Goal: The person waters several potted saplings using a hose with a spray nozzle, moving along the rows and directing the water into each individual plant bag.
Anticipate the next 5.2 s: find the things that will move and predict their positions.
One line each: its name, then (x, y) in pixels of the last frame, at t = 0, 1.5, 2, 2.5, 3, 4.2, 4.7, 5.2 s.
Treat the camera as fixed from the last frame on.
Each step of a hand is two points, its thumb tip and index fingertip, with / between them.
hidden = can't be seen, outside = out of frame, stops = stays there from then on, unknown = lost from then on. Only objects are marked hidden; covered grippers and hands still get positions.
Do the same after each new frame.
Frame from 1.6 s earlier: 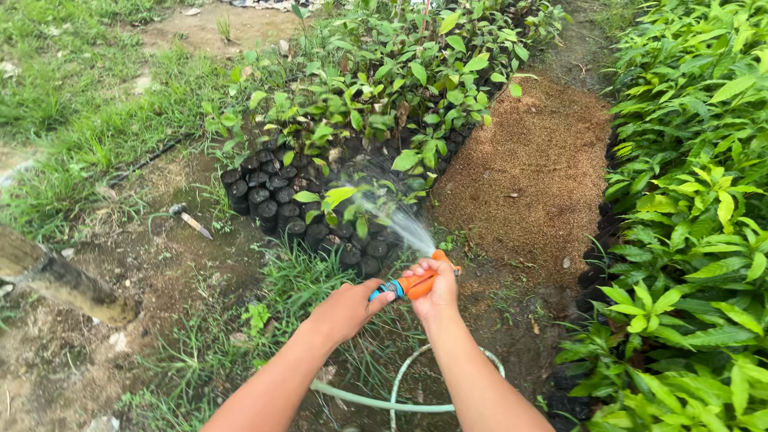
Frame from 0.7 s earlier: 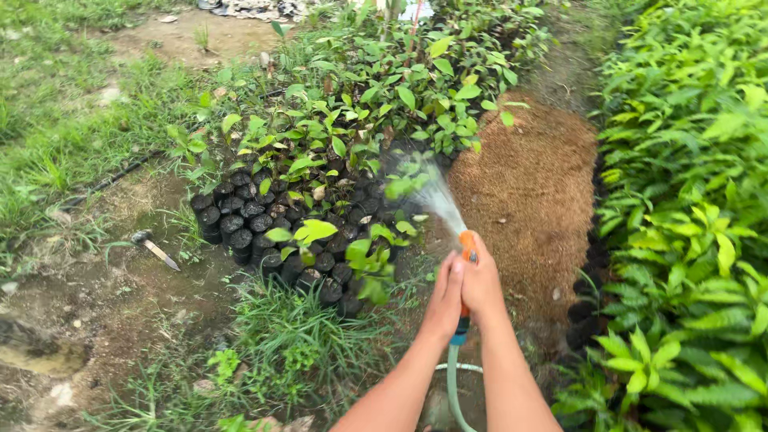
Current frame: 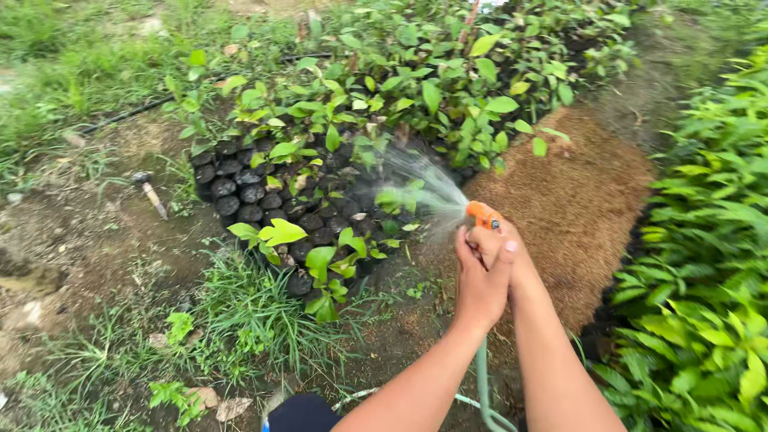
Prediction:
green hose with orange spray nozzle: (486, 220) (363, 128) (361, 118) (383, 105) (359, 131) (337, 153) (368, 155) (400, 147)
left hand: (512, 245)/(459, 228) (370, 140)/(365, 143) (368, 127)/(360, 128) (369, 137)/(387, 131) (321, 202)/(305, 187) (319, 175)/(309, 179) (372, 158)/(369, 160) (393, 161)/(400, 135)
right hand: (471, 234)/(467, 210) (357, 142)/(353, 130) (358, 133)/(354, 116) (373, 112)/(374, 93) (358, 149)/(346, 120) (331, 162)/(340, 140) (360, 165)/(374, 144) (391, 156)/(407, 133)

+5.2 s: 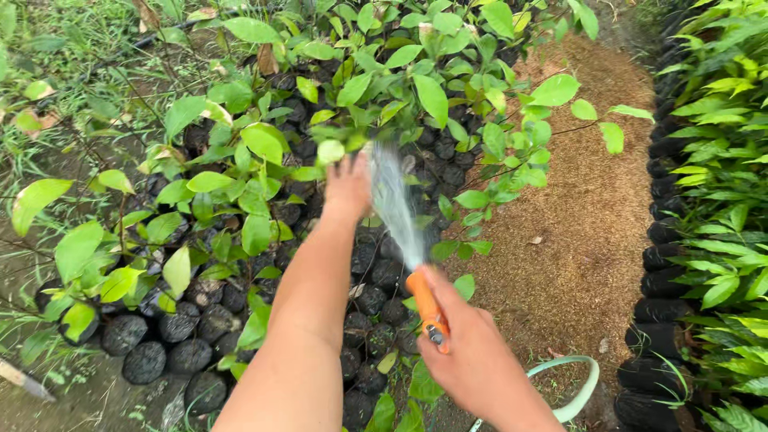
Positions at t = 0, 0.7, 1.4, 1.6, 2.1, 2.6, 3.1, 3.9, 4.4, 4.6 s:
green hose with orange spray nozzle: (428, 306) (333, 351) (303, 353) (279, 351) (264, 420) outside outside outside outside outside
left hand: (366, 208)/(364, 162) (261, 238)/(263, 230) (222, 242)/(240, 233) (206, 235)/(235, 216) (183, 273)/(215, 275) (47, 397)/(93, 390) (139, 387)/(171, 364) (272, 377)/(297, 373) (343, 393)/(367, 399) (385, 379)/(390, 349)
right hand: (419, 340)/(428, 259) (335, 396)/(318, 308) (305, 394)/(302, 308) (286, 390)/(278, 307) outside/(255, 380) outside outside outside outside outside

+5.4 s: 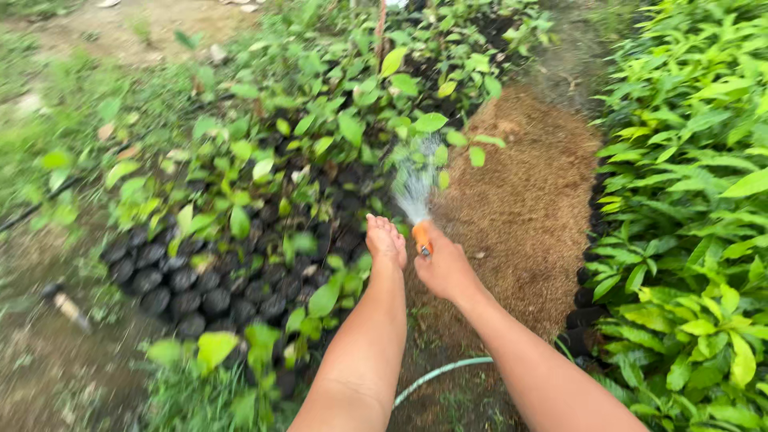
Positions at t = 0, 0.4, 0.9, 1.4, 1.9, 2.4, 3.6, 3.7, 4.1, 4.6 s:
green hose with orange spray nozzle: (421, 240) (408, 197) (414, 188) (366, 178) (374, 169) (340, 161) (314, 170) (312, 171) (286, 185) (299, 183)
left hand: (368, 211)/(382, 221) (375, 165)/(388, 172) (390, 170)/(405, 174) (334, 168)/(349, 165) (335, 162)/(349, 164) (308, 151)/(322, 155) (268, 164)/(283, 164) (269, 163)/(284, 164) (250, 164)/(267, 153) (231, 181)/(247, 179)
right hand: (420, 257)/(420, 225) (406, 213)/(410, 181) (411, 200)/(422, 174) (363, 193)/(370, 162) (371, 183)/(379, 151) (340, 178)/(343, 144) (315, 185)/(316, 150) (315, 187)/(315, 153) (289, 201)/(277, 166) (302, 200)/(300, 167)

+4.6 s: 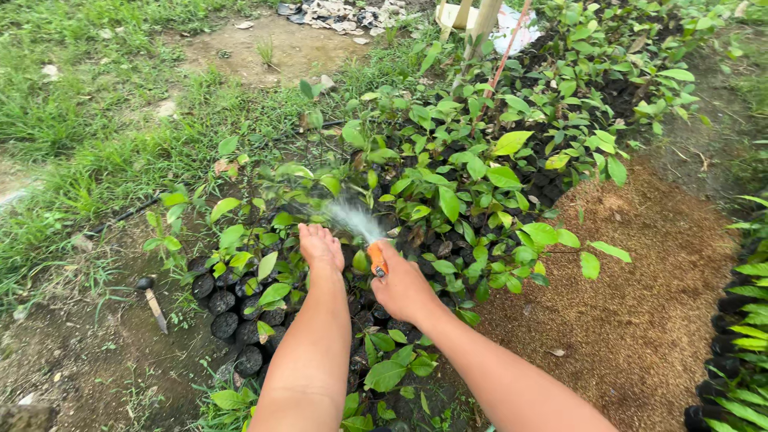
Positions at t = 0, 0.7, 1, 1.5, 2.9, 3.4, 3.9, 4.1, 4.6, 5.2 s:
green hose with orange spray nozzle: (377, 260) (432, 258) (463, 258) (520, 263) (594, 254) (579, 234) (535, 181) (519, 173) (500, 167) (499, 161)
left hand: (301, 225)/(316, 221) (367, 212)/(380, 209) (394, 210)/(407, 212) (450, 212)/(461, 215) (506, 207)/(508, 207) (507, 199)/(511, 201) (484, 169)/(492, 173) (474, 163)/(482, 167) (459, 159)/(467, 163) (465, 148)/(471, 153)
right hand: (377, 282)/(380, 241) (427, 277)/(438, 243) (457, 275)/(478, 242) (513, 280)/(535, 246) (589, 269)/(600, 236) (576, 250)/(587, 219) (526, 191)/(533, 171) (512, 183)/(518, 163) (494, 178)/(502, 159) (495, 173)/(505, 151)

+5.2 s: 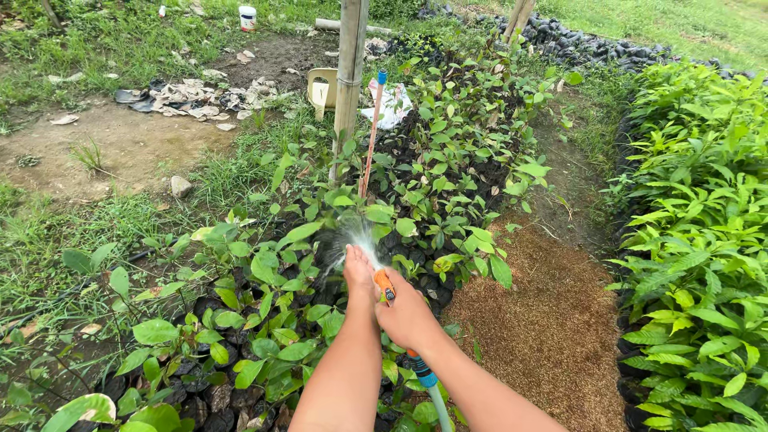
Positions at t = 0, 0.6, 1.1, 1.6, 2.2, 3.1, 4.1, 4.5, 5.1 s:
green hose with orange spray nozzle: (384, 286) (382, 282) (399, 270) (379, 283) (372, 280) (357, 295) (459, 297) (534, 312) (559, 317)
left hand: (348, 246)/(357, 245) (346, 243)/(355, 242) (348, 241)/(361, 237) (332, 241)/(345, 240) (299, 264)/(312, 261) (296, 260)/(310, 256) (388, 235)/(396, 232) (467, 236)/(472, 235) (479, 234)/(480, 231)
right hand: (381, 306)/(389, 268) (379, 302)/(384, 266) (395, 289)/(396, 259) (374, 300)/(380, 261) (368, 299)/(375, 259) (356, 315)/(357, 275) (451, 316)/(458, 276) (525, 327)/(540, 292) (548, 328)/(572, 297)

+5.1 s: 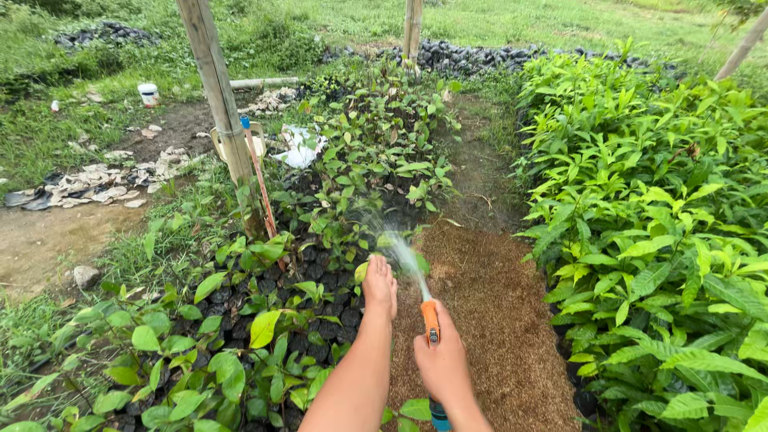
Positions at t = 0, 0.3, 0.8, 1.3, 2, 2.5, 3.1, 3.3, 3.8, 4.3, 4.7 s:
green hose with orange spray nozzle: (431, 322) (420, 338) (419, 354) (425, 354) (342, 361) (281, 366) (258, 366) (255, 367) (254, 365) (259, 364) (321, 364)
left hand: (370, 259)/(377, 255) (367, 268)/(374, 264) (354, 289)/(361, 285) (357, 299)/(366, 296) (294, 308)/(304, 303) (241, 316)/(253, 310) (222, 320)/(238, 314) (222, 318)/(237, 313) (220, 317)/(236, 310) (227, 315)/(242, 309) (277, 311)/(290, 307)
right hand: (422, 336)/(440, 299) (411, 355)/(419, 314) (413, 373)/(421, 333) (416, 374)/(429, 330) (338, 383)/(341, 337) (276, 387)/(282, 340) (255, 390)/(262, 339) (253, 394)/(259, 343) (250, 389)/(256, 341) (254, 389)/(266, 338) (318, 385)/(325, 343)

